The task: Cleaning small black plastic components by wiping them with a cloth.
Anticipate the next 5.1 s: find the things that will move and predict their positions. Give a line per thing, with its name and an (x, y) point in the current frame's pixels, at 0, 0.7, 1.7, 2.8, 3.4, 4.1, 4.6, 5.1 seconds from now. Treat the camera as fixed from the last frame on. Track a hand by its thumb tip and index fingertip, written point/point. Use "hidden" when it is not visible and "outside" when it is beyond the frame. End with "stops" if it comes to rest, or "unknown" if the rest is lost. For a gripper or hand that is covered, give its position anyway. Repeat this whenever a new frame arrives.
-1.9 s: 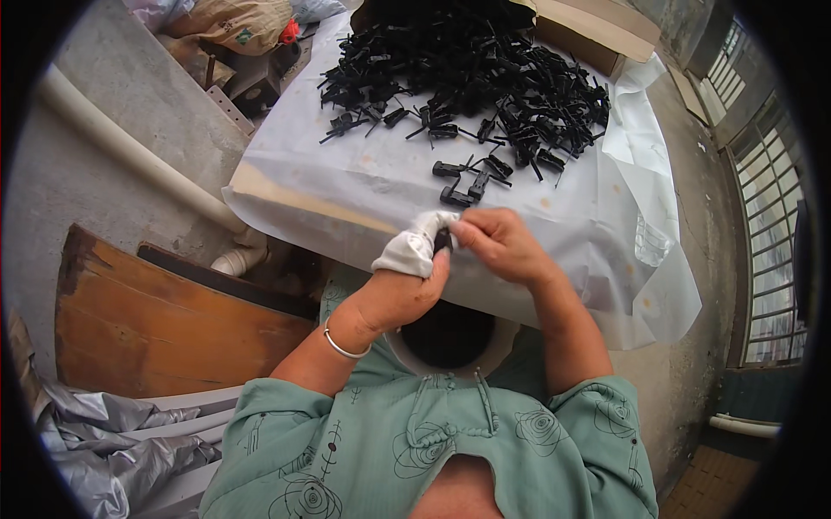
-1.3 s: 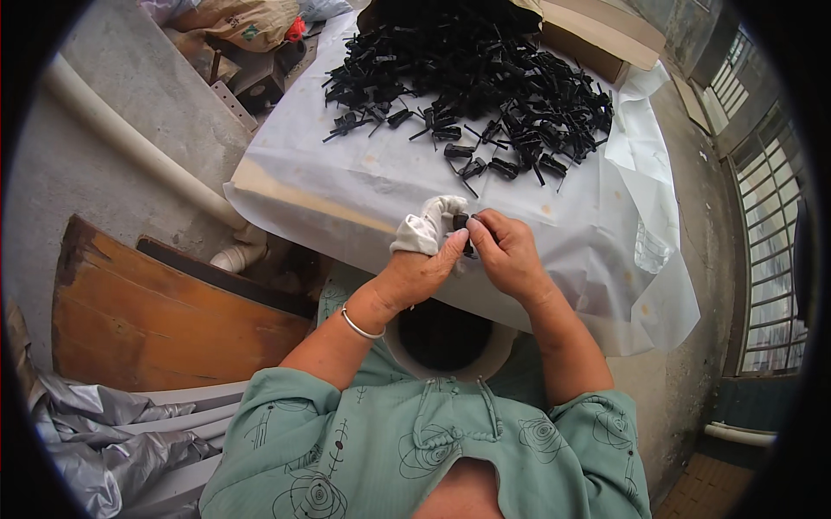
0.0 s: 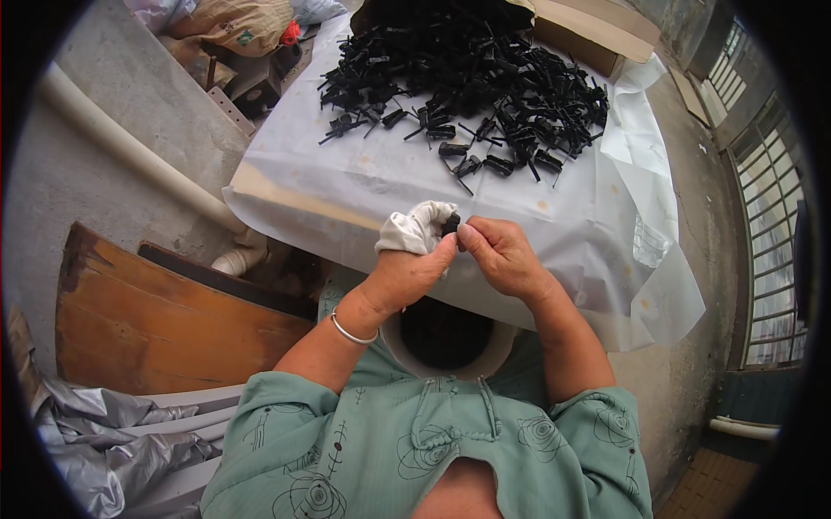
white cloth: (412, 227) (403, 215) (415, 233) (419, 243) (411, 225) (399, 218) (423, 230) (425, 239)
small black plastic component: (451, 226) (437, 215) (444, 233) hidden hidden hidden hidden hidden
small black plastic component: (467, 166) (467, 166) (467, 166) (435, 207) (450, 221) (433, 213) (453, 230) (453, 236)
left hand: (459, 241)/(456, 216) (448, 225)/(441, 197) (447, 250)/(459, 229) (418, 209)/(429, 206) (452, 238)/(455, 213) (443, 221)/(441, 191) (455, 241)/(467, 221) (456, 252)/(459, 230)
right hand: (461, 229)/(465, 247) (463, 246)/(464, 241) (450, 239)/(460, 244) (462, 241)/(464, 235) (465, 221)/(470, 240) (464, 231)/(467, 238) (464, 232)/(471, 237) (454, 239)/(460, 257)

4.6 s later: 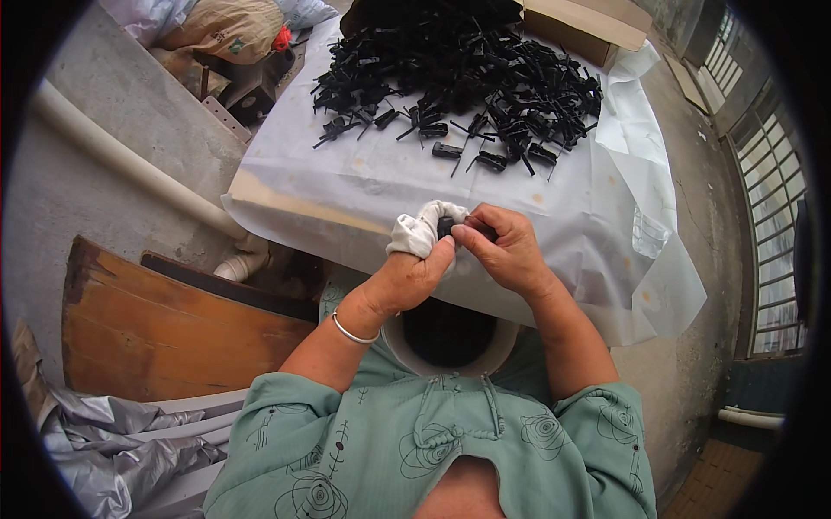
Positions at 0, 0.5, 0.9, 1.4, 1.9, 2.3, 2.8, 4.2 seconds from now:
white cloth: (417, 230) (419, 239) (418, 151) (421, 191) (436, 203) (432, 212) (424, 194) (420, 81)
small black plastic component: (447, 151) (447, 151) (452, 152) (462, 192) (485, 212) (478, 213) (464, 193) hidden
left hand: (449, 240)/(461, 219) (451, 251)/(453, 228) (443, 155)/(455, 136) (458, 202)/(458, 176) (476, 211)/(479, 194) (477, 224)/(479, 201) (474, 209)/(470, 181) (461, 114)/(459, 87)
right hand: (458, 230)/(466, 235) (449, 237)/(456, 255) (478, 209)/(490, 229) (470, 212)/(482, 215) (479, 216)/(493, 228) (487, 212)/(486, 232) (489, 214)/(485, 224) (485, 245)/(494, 264)

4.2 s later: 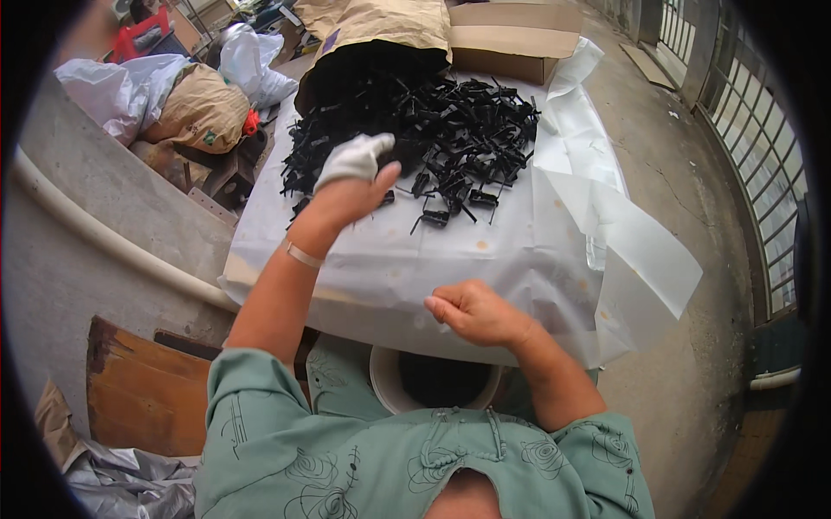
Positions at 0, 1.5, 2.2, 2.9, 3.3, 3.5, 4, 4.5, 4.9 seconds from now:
white cloth: (352, 160) (365, 270) (367, 294) (386, 313) (393, 325) (381, 321) (394, 320) (399, 330) (385, 309)
small black plastic component: hidden hidden (418, 295) (423, 301) (421, 310) (412, 311) (423, 316) (425, 318) hidden
left hand: (394, 181)/(389, 155) (411, 268)/(410, 249) (406, 306)/(412, 279) (427, 317)/(426, 292) (423, 322)/(420, 295) (417, 315)/(409, 289) (426, 332)/(439, 304) (429, 334)/(431, 315) (427, 309)/(421, 282)
right hand: (429, 301)/(446, 315) (481, 268)/(489, 265) (436, 316)/(436, 313) (437, 304)/(446, 315) (424, 306)/(428, 327) (428, 311)/(432, 323) (433, 315)/(440, 311) (424, 323)/(435, 336) (467, 292)/(473, 292)

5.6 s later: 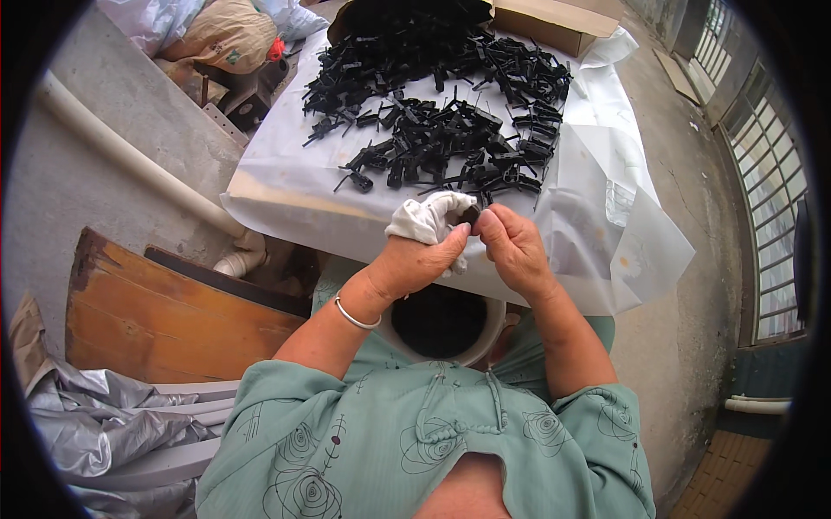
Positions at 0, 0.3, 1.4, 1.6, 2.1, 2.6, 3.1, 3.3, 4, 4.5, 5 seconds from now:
white cloth: (423, 218) (430, 227) (400, 215) (410, 225) (423, 235) (423, 241) (424, 210) (428, 198) (419, 225) (419, 235) (412, 237)
small black plastic component: (469, 217) (464, 224) (431, 209) (438, 225) (450, 229) (449, 233) hidden hidden hidden hidden hidden
small black plastic component: hidden (488, 206) (488, 206) (488, 206) (488, 206) (488, 206) (499, 215) (500, 217) (461, 224) (458, 235) (450, 233)
left hand: (468, 230)/(475, 209) (464, 230)/(472, 207) (442, 221)/(440, 195) (439, 234)/(451, 205) (451, 240)/(460, 220) (451, 249)/(458, 227) (454, 214)/(476, 194) (458, 205)/(480, 187) (460, 234)/(466, 215) (463, 242)/(467, 223) (451, 236)/(450, 210)
right hand: (476, 217)/(479, 234) (469, 220)/(465, 238) (458, 239)/(459, 231) (458, 242)/(465, 233) (455, 233)/(461, 252) (451, 238)/(455, 258) (497, 228)/(513, 217) (504, 231)/(518, 219) (464, 236)/(475, 232) (469, 225)/(483, 232) (459, 233)/(457, 249)

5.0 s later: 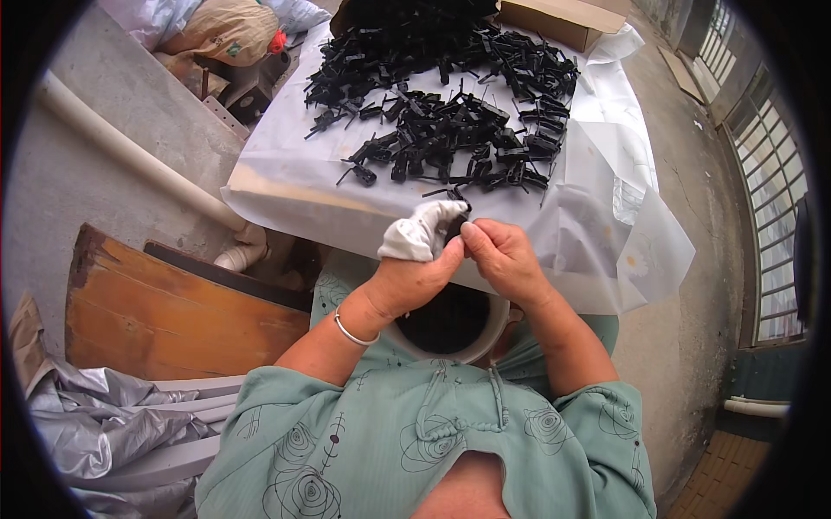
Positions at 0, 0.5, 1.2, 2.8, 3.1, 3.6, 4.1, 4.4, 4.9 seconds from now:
white cloth: (415, 232) (423, 229) (424, 232) (443, 175) (425, 198) (429, 213) (424, 207) (423, 216) (407, 246)
small black plastic component: hidden hidden hidden (480, 194) (467, 194) (462, 204) (455, 207) (451, 213) (439, 243)
left hand: (456, 231)/(454, 204) (455, 244)/(470, 222) (455, 239)/(461, 215) (480, 199)/(495, 182) (467, 205)/(468, 182) (466, 215)/(467, 186) (454, 218)/(470, 193) (450, 224)/(461, 203) (438, 247)/(442, 224)
right hand: (464, 228)/(462, 244) (462, 233)/(472, 232) (456, 234)/(465, 246) (488, 192)/(493, 183) (489, 193)/(492, 204) (470, 200)/(466, 223) (466, 218)/(472, 214) (461, 218)/(470, 234) (454, 232)/(468, 239)

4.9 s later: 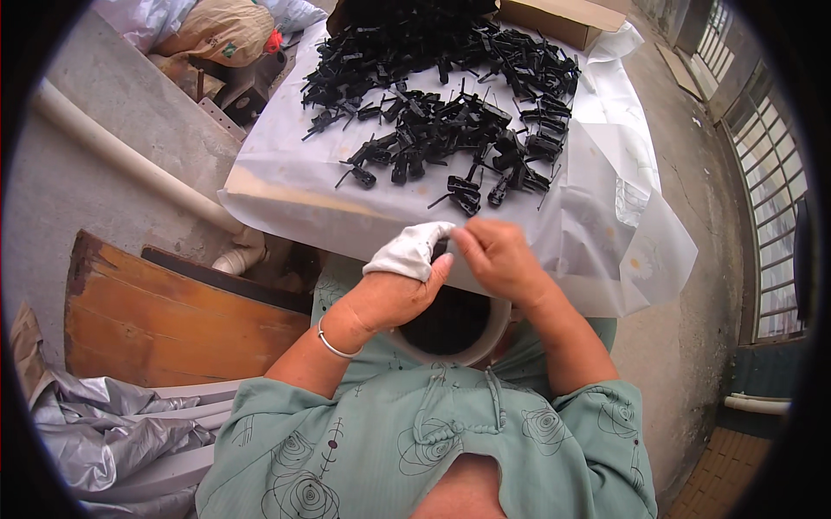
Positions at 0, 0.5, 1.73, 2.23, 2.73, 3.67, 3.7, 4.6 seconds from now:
white cloth: (408, 250) (427, 177) (418, 213) (423, 222) (410, 206) (416, 248) (412, 252) (423, 206)
small black plastic component: (462, 187) (464, 178) (458, 207) (461, 219) (445, 201) (445, 242) (444, 249) hidden
left hand: (440, 251)/(443, 228) (455, 184)/(458, 164) (461, 216)/(458, 193) (467, 229)/(467, 208) (453, 213)/(451, 184) (451, 256)/(453, 237) (451, 258)/(451, 240) (466, 214)/(468, 202)
right hand: (455, 235)/(470, 242) (483, 210)/(493, 207) (465, 233)/(484, 231) (471, 220)/(476, 232) (472, 230)/(471, 225) (454, 238)/(462, 252) (455, 237)/(465, 251) (470, 224)/(484, 223)

